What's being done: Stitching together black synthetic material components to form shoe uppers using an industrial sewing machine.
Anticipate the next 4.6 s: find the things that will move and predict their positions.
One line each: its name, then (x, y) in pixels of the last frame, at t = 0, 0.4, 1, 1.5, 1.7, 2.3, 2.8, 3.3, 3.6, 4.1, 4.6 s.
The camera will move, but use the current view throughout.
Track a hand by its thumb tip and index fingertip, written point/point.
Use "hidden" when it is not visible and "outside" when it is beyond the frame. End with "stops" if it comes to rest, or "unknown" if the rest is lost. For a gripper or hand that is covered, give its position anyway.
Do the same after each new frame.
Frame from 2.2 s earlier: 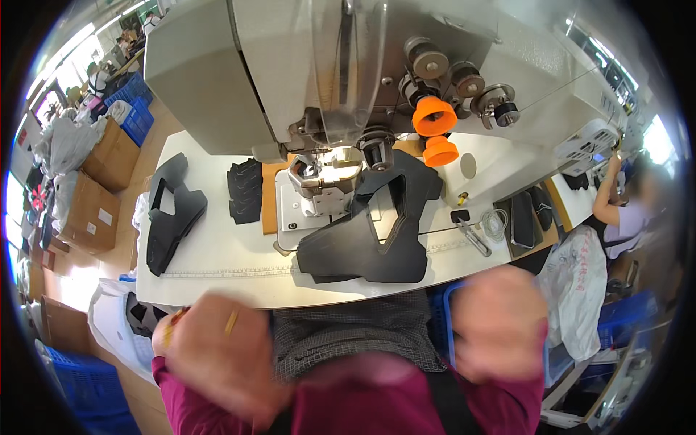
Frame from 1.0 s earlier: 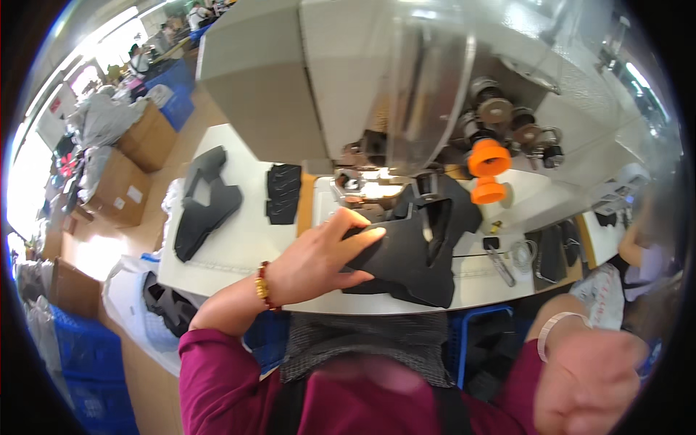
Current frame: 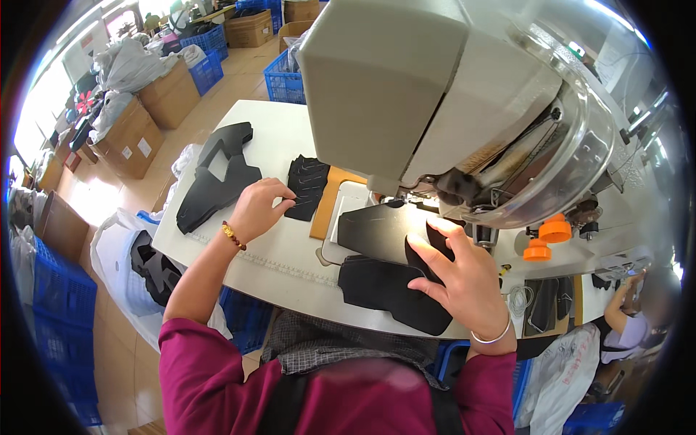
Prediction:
black shoe upper panel: (397, 234) (396, 234) (410, 245) (405, 241) (407, 240) (412, 242) (414, 238) (415, 236) (415, 236) (413, 236) (407, 238)
small black marked patch: (303, 202) (304, 202) (393, 226) (382, 227) (377, 231) (379, 232) (373, 238) (374, 237) (374, 238) (374, 238) (381, 227)
left hand: (291, 204)/(290, 199) (292, 220)/(294, 211) (349, 250)/(365, 234) (358, 263)/(367, 235) (358, 269)/(368, 238) (359, 264)/(369, 240) (363, 267)/(380, 226) (361, 268)/(386, 213) (362, 268)/(385, 217) (358, 264)/(387, 218) (353, 260)/(376, 242)
right hand: (415, 285)/(415, 242) (416, 288)/(414, 244) (414, 281)/(410, 241) (416, 286)/(414, 245) (418, 285)/(414, 244) (412, 290)/(410, 242) (415, 281)/(395, 252) (416, 281)/(395, 252) (416, 281)/(394, 252) (415, 282)/(393, 253) (412, 279)/(389, 249)

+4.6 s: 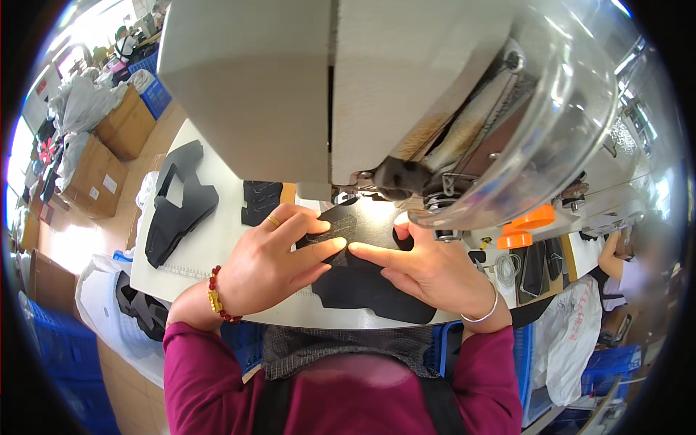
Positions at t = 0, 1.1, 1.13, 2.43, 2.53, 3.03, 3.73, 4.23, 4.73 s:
black shoe upper panel: (372, 234) (365, 228) (366, 227) (378, 217) (377, 218) (372, 222) (372, 230) (365, 224) (371, 215)
small black marked patch: (335, 232) (337, 222) (339, 221) (344, 216) (343, 216) (341, 213) hidden hidden hidden
left hand: (320, 266)/(338, 245) (320, 249)/(339, 224) (321, 249)/(339, 224) (342, 241)/(350, 230) (338, 243)/(349, 231) (333, 246)/(345, 238) (331, 229)/(333, 224) (328, 222)/(328, 208) (330, 221)/(334, 215)
right hand: (386, 275)/(353, 250) (388, 248)/(386, 235) (388, 248)/(387, 235) (392, 246)/(392, 225) (395, 250)/(396, 224) (398, 250)/(399, 230) (405, 226)/(400, 194) (408, 218)/(397, 198) (402, 219)/(399, 199)

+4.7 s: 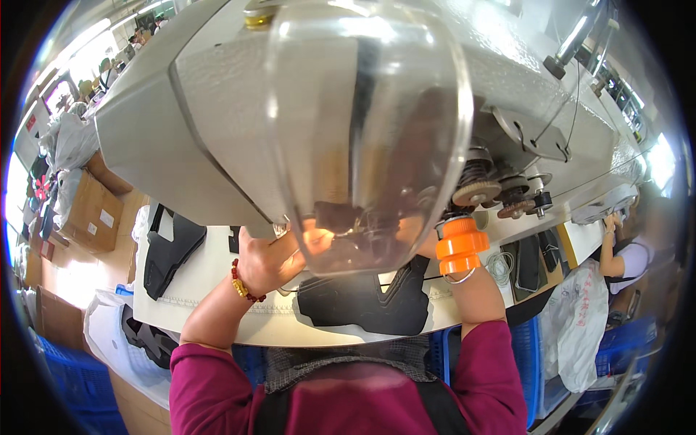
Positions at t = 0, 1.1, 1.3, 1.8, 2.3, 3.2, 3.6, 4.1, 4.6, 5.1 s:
black shoe upper panel: (348, 234) (153, 200) (170, 242) stops
black shoe upper panel: (367, 302) (362, 296) (363, 296) (360, 293) (369, 285) (340, 253) (345, 251) (337, 248) (331, 250) (333, 252)
small black marked patch: (241, 239) (241, 239) (241, 239) (241, 239) (247, 234) (263, 248) (311, 249) (302, 254) stops
left hand: (309, 243)/(311, 237) (147, 247)/(131, 222) (162, 283)/(149, 261) (207, 265)/(204, 250) (252, 248)/(253, 241) (266, 246)/(268, 239) (310, 276)/(309, 255) (311, 279)/(319, 248) (317, 274)/(324, 233) (316, 276)/(325, 236)
right hand: (382, 233)/(377, 214) (399, 315)/(396, 276) (392, 331)/(388, 289) (394, 331)/(381, 300) (427, 324)/(400, 293) (375, 291)/(365, 259) (377, 286)/(362, 263) (384, 287)/(360, 260) (383, 290)/(365, 253) (380, 292)/(367, 252)

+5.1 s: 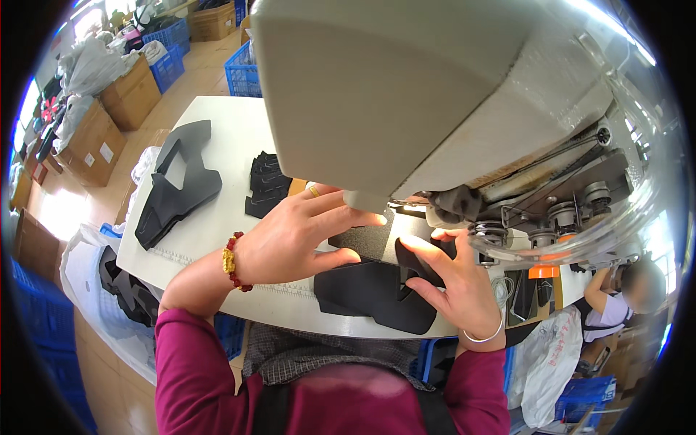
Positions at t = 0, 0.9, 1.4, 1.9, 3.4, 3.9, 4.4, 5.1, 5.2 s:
black shoe upper panel: (400, 239) (400, 239) (399, 238) (394, 239) (386, 245) (385, 246) (385, 238) (378, 236) (378, 235)
left hand: (353, 260)/(379, 221) (349, 261)/(376, 220) (351, 264)/(377, 218) (341, 258)/(362, 239) (336, 250)/(350, 239) (338, 251)/(356, 240) (336, 255)/(349, 241) (335, 249)/(349, 235) (335, 248)/(349, 231)
right hand: (407, 288)/(408, 246) (413, 281)/(378, 260) (414, 283)/(379, 262) (416, 278)/(379, 255) (396, 269)/(386, 252) (397, 263)/(383, 246) (394, 270)/(370, 246) (397, 257)/(378, 239) (400, 257)/(380, 240)

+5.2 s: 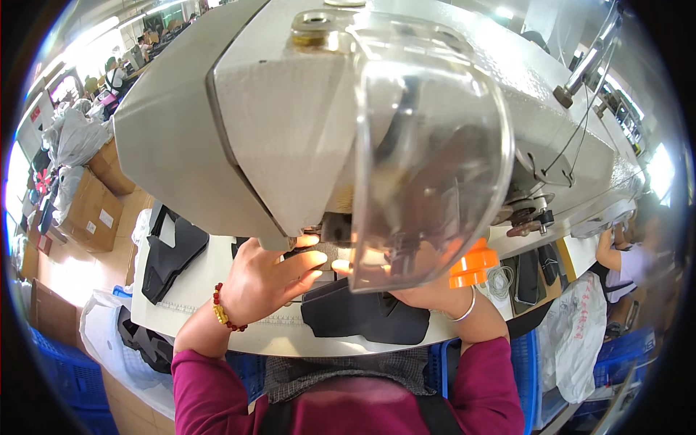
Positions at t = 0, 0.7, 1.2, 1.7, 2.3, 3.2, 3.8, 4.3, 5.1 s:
black shoe upper panel: (344, 259) (352, 253) (352, 256) (355, 252) (356, 263) (347, 240) (218, 184) (172, 243) (170, 252)
left hand: (308, 277)/(314, 261) (319, 271)/(325, 263) (313, 270)/(325, 265) (312, 265)/(323, 257) (319, 261)/(321, 251) (319, 248)/(319, 240) (236, 200)/(231, 163) (160, 285)/(148, 261) (245, 262)/(247, 252)
right hand: (370, 275)/(346, 263) (379, 275)/(370, 261) (390, 273)/(375, 249) (390, 261)/(380, 236) (391, 248)/(382, 239) (408, 241)/(399, 223) (452, 303)/(460, 277) unknown

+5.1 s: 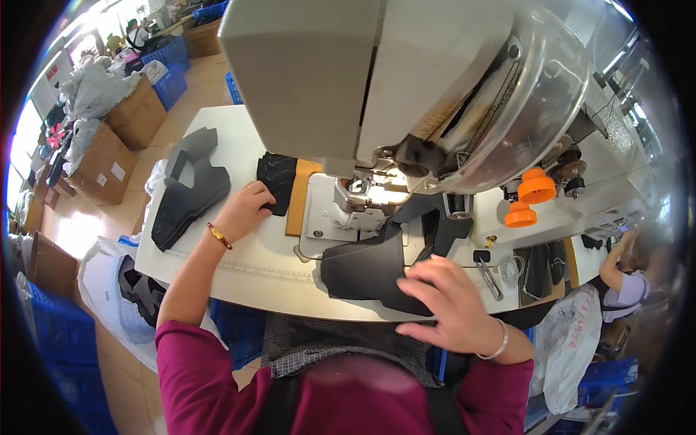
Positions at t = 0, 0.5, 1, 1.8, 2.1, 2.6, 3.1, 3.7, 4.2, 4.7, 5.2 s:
black shoe upper panel: (389, 266) (398, 262) (397, 227) (392, 220) (397, 223) (397, 218) (396, 215) (396, 213) (395, 215) (389, 216) (388, 213)
small black marked patch: (274, 196) (279, 189) (380, 206) (366, 208) (368, 212) (371, 211) (363, 216) (363, 214) (364, 214) (369, 205) (372, 200)
left hand: (268, 213)/(272, 203) (264, 190)/(266, 185) (333, 225)/(342, 218) (346, 245)/(353, 221) (352, 246)/(359, 223) (353, 245)/(362, 221) (354, 248)/(374, 185) (352, 248)/(375, 188) (353, 245)/(373, 187) (345, 239)/(363, 218) (344, 233)/(359, 205)
right hand: (402, 327)/(406, 287) (417, 312)/(409, 276) (418, 270)/(412, 230) (407, 265)/(394, 233) (407, 266)/(400, 231) (405, 263)/(392, 229) (409, 260)/(384, 232) (409, 258)/(385, 230) (406, 259)/(381, 226) (407, 257)/(380, 229) (397, 241)/(393, 229)

